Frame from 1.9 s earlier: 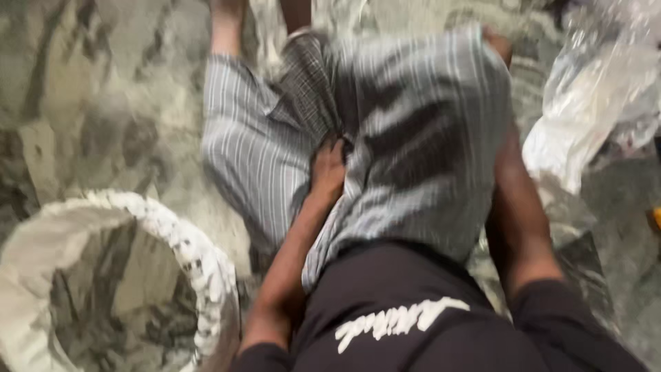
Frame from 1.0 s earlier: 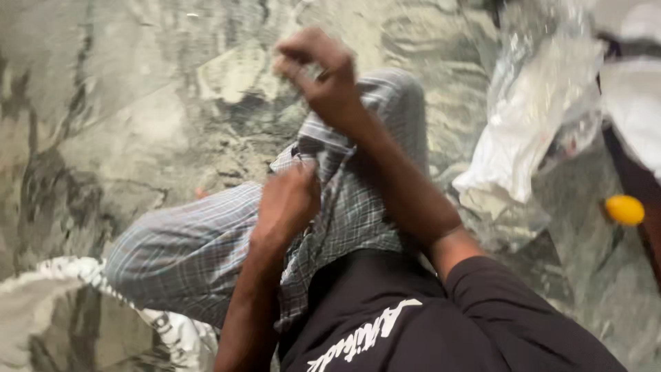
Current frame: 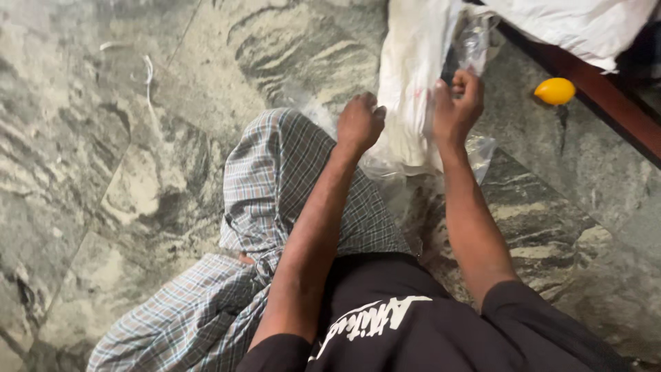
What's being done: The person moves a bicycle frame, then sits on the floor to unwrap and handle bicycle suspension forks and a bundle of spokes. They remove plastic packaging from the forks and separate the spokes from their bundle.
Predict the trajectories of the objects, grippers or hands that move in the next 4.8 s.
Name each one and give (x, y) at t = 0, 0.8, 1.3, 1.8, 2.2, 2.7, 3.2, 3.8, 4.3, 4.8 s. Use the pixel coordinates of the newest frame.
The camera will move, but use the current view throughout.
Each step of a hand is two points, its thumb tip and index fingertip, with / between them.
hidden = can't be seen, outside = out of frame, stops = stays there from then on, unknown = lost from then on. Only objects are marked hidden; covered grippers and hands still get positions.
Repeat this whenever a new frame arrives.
bundle of black spokes in plastic sleeve: (452, 57) (452, 57) (452, 57) (408, 37) (425, 53) (197, 95) (66, 225) stops
white woven sack: (415, 83) (381, 83) (401, 86) stops
clear hub bag with red print: hidden (397, 66) (368, 93) (350, 95) (346, 98) (157, 192) (115, 198) (124, 203) (140, 193) (150, 203)
clear red-printed bag of small metal parts: hidden hidden (378, 121) (367, 122) (364, 125) (177, 232) (126, 216) hidden hidden hidden
left hand: (384, 108)/(374, 102) (372, 104)/(358, 96) (381, 96)/(377, 88) (360, 92)/(357, 87) (353, 99)/(356, 90) (155, 196)/(160, 180) (105, 209)/(89, 191) (90, 208)/(94, 199) (97, 215)/(110, 214) (131, 219)/(111, 214)
right hand: (426, 95)/(438, 89) (379, 90)/(396, 47) (423, 59)/(435, 37) (420, 56)/(453, 29) (443, 57)/(463, 44) (288, 63)/(286, 67) (152, 170)/(157, 164) (153, 205)/(142, 181) (148, 171)/(137, 151) (169, 180)/(157, 175)

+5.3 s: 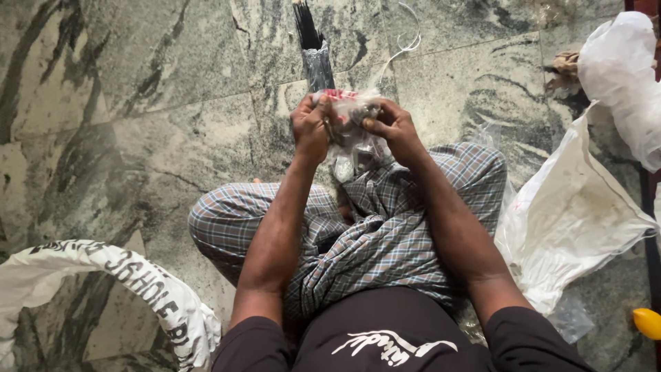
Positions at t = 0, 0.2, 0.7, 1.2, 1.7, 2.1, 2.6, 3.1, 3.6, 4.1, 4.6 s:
clear hub bag with red print: (349, 116) (354, 124) (353, 113) (363, 127) (374, 134) (372, 140) (381, 134) (366, 122) (371, 123) (364, 106) (346, 90)
black bicycle hub: hidden hidden hidden hidden hidden hidden hidden hidden (424, 84) (412, 121) (412, 121)
left hand: (324, 98)/(331, 102) (336, 105)/(336, 100) (360, 138)/(331, 100) (366, 135)/(355, 121) (379, 151)/(371, 144) (383, 147)/(383, 149) (374, 137)/(369, 130) (361, 130)/(355, 110) (349, 134)/(351, 121) (350, 117)/(358, 113) (349, 106)/(355, 102)
right hand: (370, 120)/(368, 108) (370, 109)/(371, 113) (376, 100)/(374, 104) (371, 112)/(370, 122) (373, 115)/(372, 118) (383, 111)/(382, 117) (396, 98)/(402, 88) (365, 120)/(363, 107) (452, 72)/(445, 80) (413, 95)/(415, 93) (370, 103)/(366, 97)

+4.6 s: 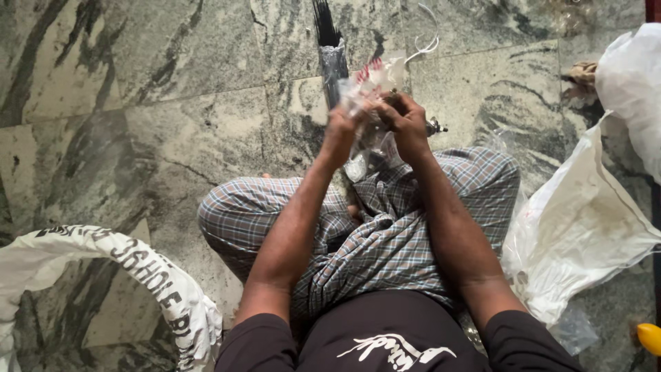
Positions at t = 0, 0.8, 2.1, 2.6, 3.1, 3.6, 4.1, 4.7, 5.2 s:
clear hub bag with red print: (369, 88) (379, 94) (302, 55) (332, 59) (399, 41) stops
black bicycle hub: hidden (387, 115) (426, 80) (415, 86) (402, 84) (346, 115) (341, 113) (342, 108) (342, 103)
left hand: (364, 106)/(370, 102) (390, 130)/(377, 103) (327, 88)/(317, 78) (350, 97)/(335, 81) (355, 88)/(336, 69) (329, 87)/(339, 88) (322, 86)/(328, 88) (331, 86)/(338, 87) (311, 84)/(329, 96)
right hand: (386, 104)/(382, 98) (399, 99)/(398, 102) (446, 49)/(443, 54) (409, 81)/(434, 60) (399, 81)/(399, 48) (361, 101)/(361, 92) (386, 94)/(385, 96) (341, 116)/(347, 115) (357, 106)/(359, 104)

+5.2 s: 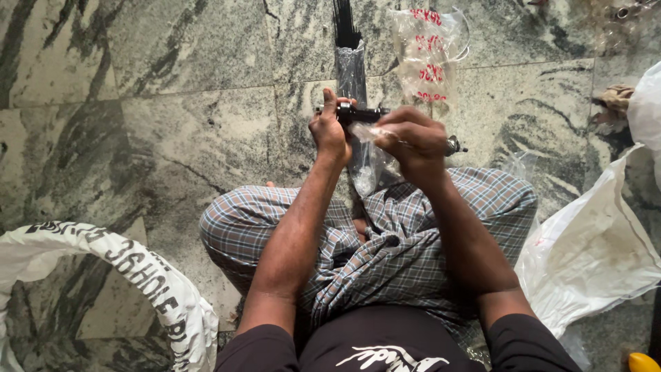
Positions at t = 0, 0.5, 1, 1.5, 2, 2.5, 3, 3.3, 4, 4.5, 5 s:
black bicycle hub: (451, 146) (451, 146) (438, 139) (420, 113) (367, 125) (382, 124) (385, 134) (379, 128) (372, 123) (389, 104) (379, 113)
black bicycle hub: (356, 114) (352, 139) (339, 153) (341, 178) (344, 189) stops
clear plastic wrapper: (372, 134) (521, 125) hidden hidden hidden hidden hidden hidden hidden hidden hidden
clear plastic wrapper: hidden hidden hidden hidden hidden (382, 123) (388, 132) (387, 129) (384, 122) (390, 100) (390, 112)
left hand: (325, 92)/(343, 105) (359, 107)/(349, 112) (363, 118)/(343, 105) (355, 117)/(340, 110) (356, 97)/(361, 97) (360, 99)/(368, 101) (366, 99)/(364, 122) (364, 98)/(365, 127) (336, 94)/(349, 122) (368, 108)/(365, 119) (387, 118)/(388, 101)
right hand: (377, 135)/(379, 132) (541, 99)/(539, 83) (444, 140)/(450, 129) (424, 107)/(410, 110) (374, 121)/(373, 118) (398, 107)/(396, 111) (399, 116)/(403, 105) (379, 133)/(379, 112) (379, 145)/(382, 148) (392, 112)/(390, 114) (410, 107)/(406, 106)

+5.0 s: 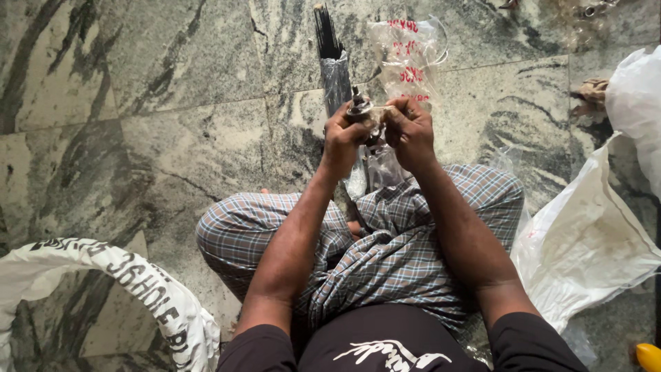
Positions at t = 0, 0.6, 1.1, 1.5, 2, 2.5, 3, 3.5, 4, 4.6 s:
clear hub bag with red print: (406, 60) (406, 60) (408, 63) (525, 56) (645, 190) stops
clear red-printed bag of small metal parts: (385, 165) (385, 165) (385, 165) (385, 165) (385, 165) (378, 161) (393, 126) (389, 121) (380, 132) (380, 150)
black bicycle hub: (362, 116) (360, 139) (301, 127) (308, 131) (305, 129) (313, 146) stops
clear plastic wrapper: (374, 116) (459, 84) hidden hidden hidden hidden hidden hidden hidden hidden
left hand: (370, 121)/(371, 105) (362, 119)/(367, 108) (319, 122)/(298, 113) (323, 126)/(303, 118) (328, 118)/(315, 112) (345, 108)/(340, 105) (361, 114)/(361, 114) (369, 133)/(360, 124) (367, 137)/(357, 124) (373, 136)/(368, 112)
right hand: (392, 109)/(389, 109) (509, 83)/(498, 83) (417, 85)/(438, 67) (525, 77)/(525, 78) (560, 136)/(570, 124) (378, 135)/(396, 119) (375, 138)/(373, 138) (404, 118)/(414, 120) (394, 112)/(405, 105) (381, 110)/(385, 108)

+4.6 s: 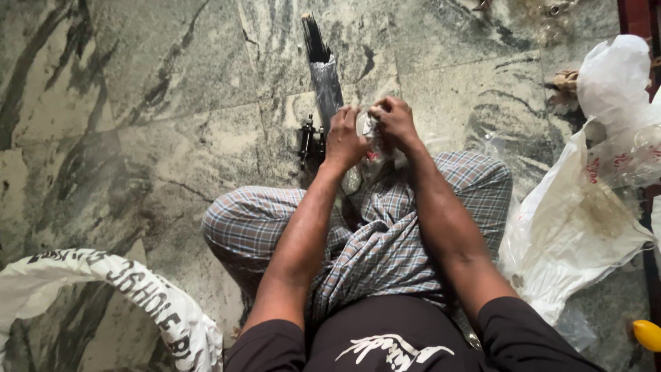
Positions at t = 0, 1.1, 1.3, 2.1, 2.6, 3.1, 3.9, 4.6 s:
clear red-printed bag of small metal parts: (371, 134) (376, 141) (376, 139) (403, 142) (385, 130) (394, 138) (389, 143) (403, 140)
left hand: (363, 133)/(358, 111) (370, 131)/(371, 117) (371, 133)/(370, 128) (394, 161)/(387, 161) (376, 151)/(369, 124) (390, 152)/(387, 124) (392, 161)/(388, 161) (393, 173)/(380, 167)
right hand: (370, 109)/(374, 107) (376, 112)/(385, 123) (375, 114)/(385, 125) (425, 93)/(420, 104) (387, 102)/(392, 114) (388, 121)/(393, 122) (379, 117)/(390, 119) (407, 102)/(412, 109)

